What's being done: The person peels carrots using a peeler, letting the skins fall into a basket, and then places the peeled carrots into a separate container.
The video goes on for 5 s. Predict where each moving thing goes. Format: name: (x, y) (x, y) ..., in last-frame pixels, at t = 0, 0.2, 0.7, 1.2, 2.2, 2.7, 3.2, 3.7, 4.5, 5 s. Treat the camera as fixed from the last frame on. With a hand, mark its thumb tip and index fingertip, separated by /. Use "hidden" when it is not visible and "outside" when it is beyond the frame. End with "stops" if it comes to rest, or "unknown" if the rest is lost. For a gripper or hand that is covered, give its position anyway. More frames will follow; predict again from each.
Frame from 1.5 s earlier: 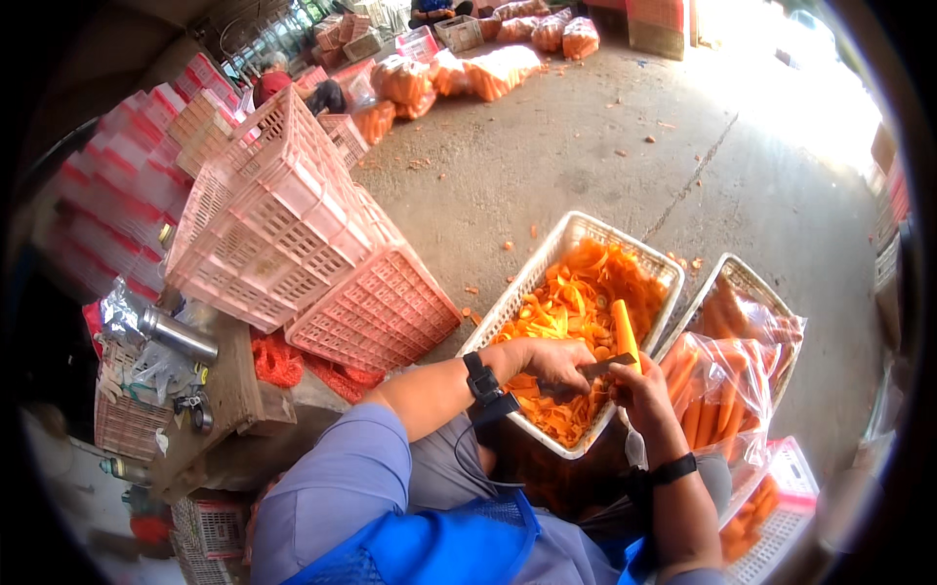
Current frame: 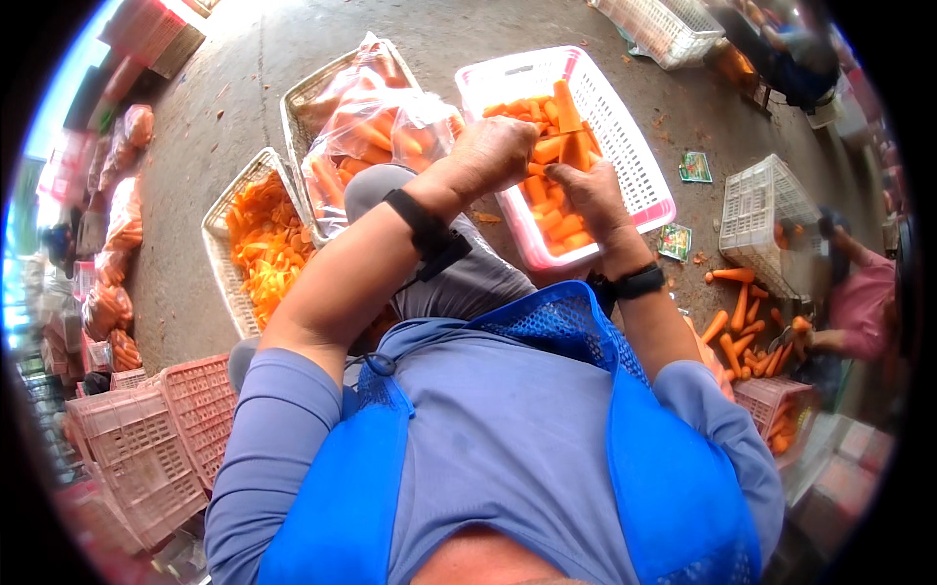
metal peeler knife: (542, 137) (558, 138) (587, 137) (428, 115) (221, 254) (222, 265) (231, 263) (232, 259) (225, 250) (219, 272)
orange carrot: (571, 129) (580, 133) (607, 137) hidden hidden hidden hidden hidden hidden hidden
orange carrot: hidden hidden hidden hidden hidden hidden hidden hidden (240, 231) (251, 248)
left hand: (520, 151)/(520, 150) (532, 152)/(536, 149) (562, 147)/(560, 151) (443, 137)/(446, 147) (234, 257)/(241, 259) (232, 268)/(239, 270) (241, 268)/(244, 268) (241, 263)/(245, 267) (243, 250)/(254, 243) (228, 277)/(231, 278)
right hand: (549, 162)/(549, 158) (568, 172)/(560, 165) (595, 176)/(599, 176) (601, 177)/(608, 163) (386, 154)/(392, 150) (393, 140)/(391, 116) (392, 140)/(375, 122) (365, 131)/(365, 117) (228, 218)/(234, 214) (244, 260)/(246, 259)

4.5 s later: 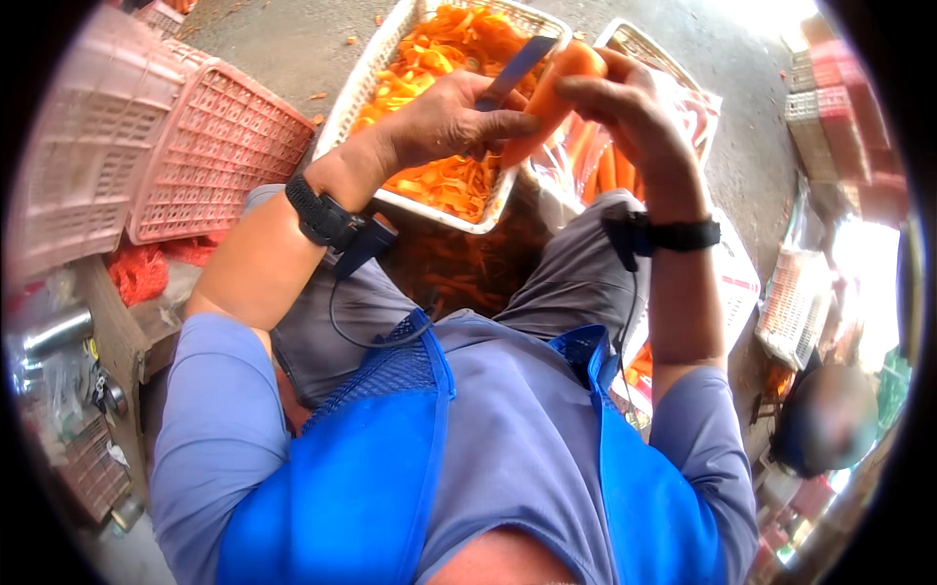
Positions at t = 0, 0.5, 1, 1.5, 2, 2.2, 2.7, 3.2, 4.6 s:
metal peeler knife: (504, 82) (442, 69) (479, 95) (479, 107) (482, 109) (455, 101) (436, 63) (468, 52) (479, 23)
orange carrot: (550, 102) (511, 110) (520, 111) (508, 129) (505, 124) (500, 134) (517, 78) (511, 103) (501, 112)
left hand: (532, 123)/(534, 123) (446, 88)/(441, 89) (476, 99)/(478, 93) (465, 115)/(471, 107) (454, 123)/(456, 120) (438, 116)/(433, 113) (471, 70)/(478, 84) (466, 79)/(462, 87) (511, 41)/(513, 38)
right hand: (571, 86)/(560, 78) (494, 111)/(483, 101) (494, 119)/(491, 102) (487, 139)/(484, 126) (487, 140)/(486, 126) (477, 140)/(480, 132) (545, 67)/(526, 65) (502, 105)/(502, 127) (517, 90)/(479, 100)

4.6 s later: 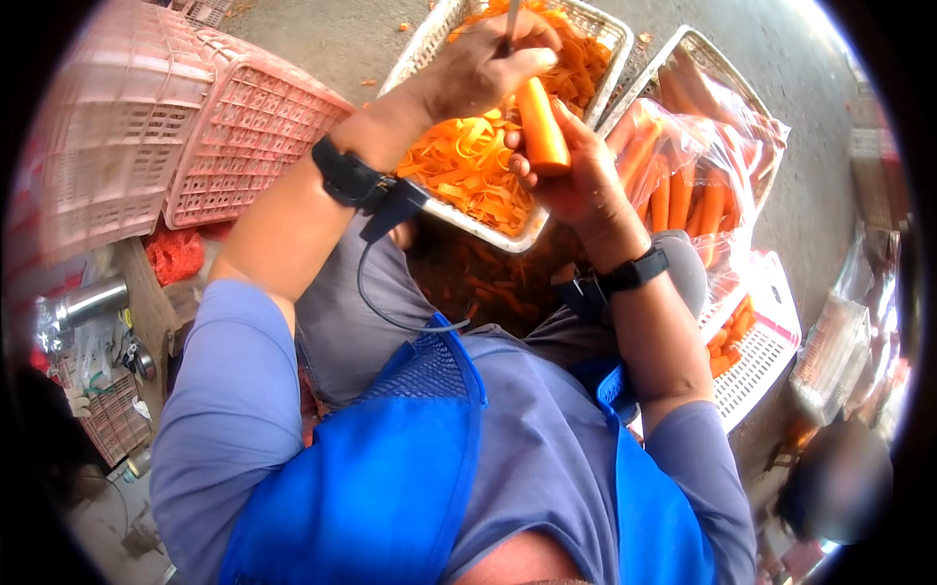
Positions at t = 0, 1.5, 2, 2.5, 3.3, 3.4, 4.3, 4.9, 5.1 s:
metal peeler knife: (512, 25) (526, 93) (466, 34) (430, 12) (474, 38) (487, 48) (435, 14) (454, 18) (433, 18)
orange carrot: (540, 126) (567, 141) (543, 130) (548, 122) (547, 128) (549, 132) (542, 135) (534, 143) (546, 130)
left hand: (549, 48)/(554, 42) (575, 147)/(570, 142) (518, 53)/(516, 60) (478, 20)/(480, 30) (525, 55)/(524, 64) (540, 71)/(538, 80) (489, 26)/(490, 37) (497, 38)/(498, 45) (471, 28)/(476, 34)
right hand: (561, 101)/(517, 111) (574, 101)/(535, 100) (562, 102)/(528, 103) (568, 104)/(533, 102) (565, 102)/(532, 101) (565, 102)/(530, 101) (563, 107)/(528, 110) (555, 113)/(519, 120) (563, 105)/(527, 107)

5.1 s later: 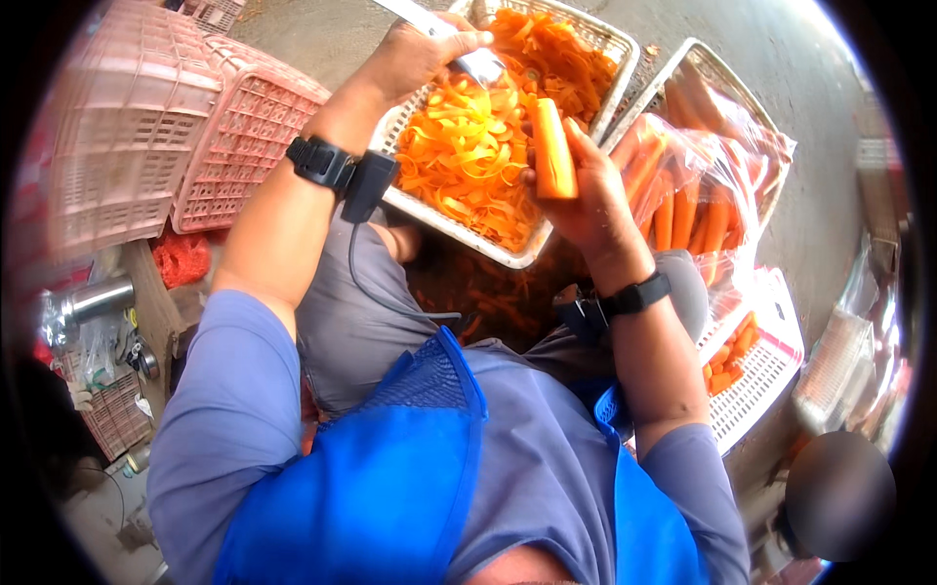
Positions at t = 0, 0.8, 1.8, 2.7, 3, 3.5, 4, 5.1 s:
metal peeler knife: (442, 32) (520, 100) (509, 102) (498, 82) (486, 59) (491, 99) (469, 89) (383, 51)
orange carrot: (552, 148) (558, 172) (566, 143) (562, 151) (550, 160) (545, 158) (522, 168) (674, 269)
left hand: (480, 43)/(485, 49) (580, 138)/(580, 133) (553, 129)/(548, 128) (540, 102)/(541, 104) (504, 56)/(505, 66) (528, 120)/(530, 116) (499, 105)/(511, 103) (423, 36)/(441, 42)
right hand: (570, 123)/(535, 124) (563, 123)/(530, 118) (585, 115)/(541, 107) (577, 121)/(539, 123) (570, 131)/(532, 128) (557, 137)/(524, 138) (533, 133)/(506, 143) (650, 286)/(645, 287)

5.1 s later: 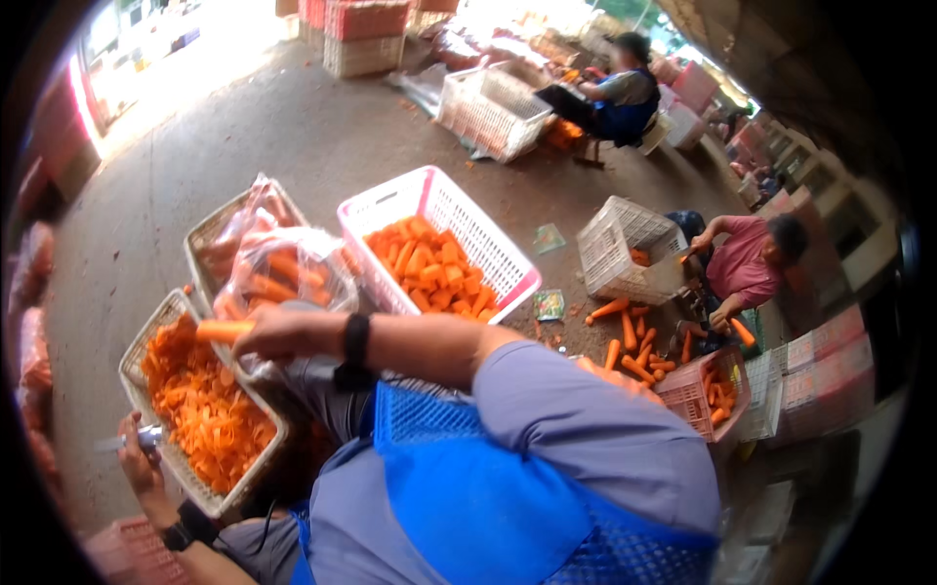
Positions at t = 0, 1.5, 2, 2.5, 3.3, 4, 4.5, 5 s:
metal peeler knife: (129, 440) (147, 424) (155, 424) (157, 418) (176, 377) (166, 396) (172, 391) (186, 396)
large orange carrot: hidden hidden hidden (284, 287) (223, 311) (203, 375) (204, 369) (213, 380)
left hand: (128, 415)/(135, 409) (164, 416)/(162, 404) (165, 406)/(166, 403) (166, 400)/(168, 400) (182, 383)/(187, 389) (177, 404)/(181, 401) (175, 397)/(173, 392) (187, 409)/(186, 404)
right hand: (239, 350)/(249, 351) (301, 279)/(297, 272) (299, 305)/(307, 286) (289, 301)/(299, 294) (216, 327)/(219, 318) (198, 400)/(192, 383) (205, 391)/(191, 374) (215, 398)/(204, 383)

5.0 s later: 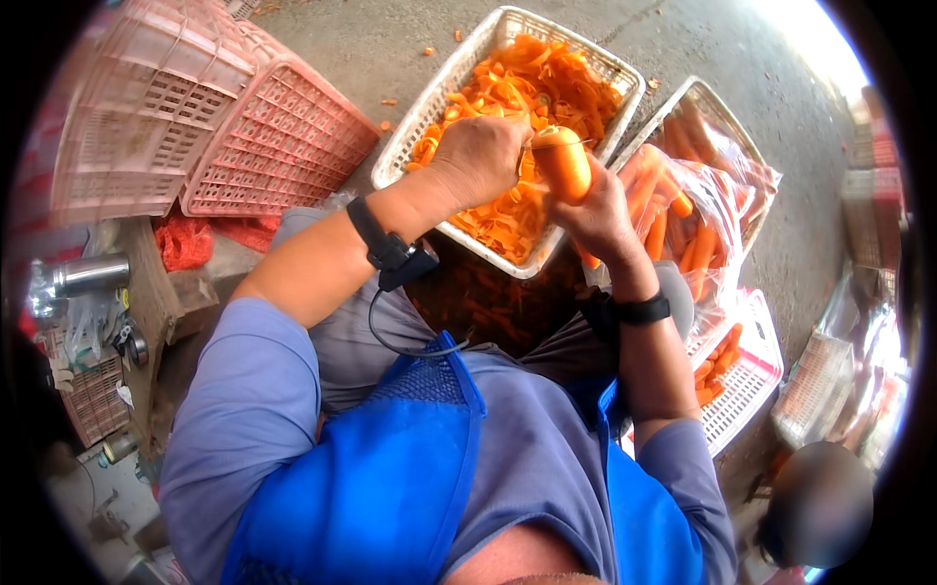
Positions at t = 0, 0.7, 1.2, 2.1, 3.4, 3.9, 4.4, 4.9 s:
metal peeler knife: (533, 143) (519, 145) (471, 160) (467, 114) (536, 135) (453, 51) (549, 128) (519, 85)
large orange carrot: (571, 186) (551, 195) (582, 143) (552, 162) (582, 151) (548, 174) (561, 198) (571, 168)
left hand: (516, 150)/(521, 144) (508, 153)/(509, 148) (500, 153)/(506, 165) (490, 119)/(470, 131) (564, 158)/(556, 162) (488, 64)/(488, 72) (581, 161)/(576, 161) (551, 95)/(549, 101)
right hand: (550, 195)/(559, 167) (529, 202)/(541, 179) (585, 125)/(580, 102) (539, 214)/(554, 202) (595, 153)/(566, 144) (586, 172)/(540, 169) (584, 157)/(544, 149) (599, 153)/(563, 150)

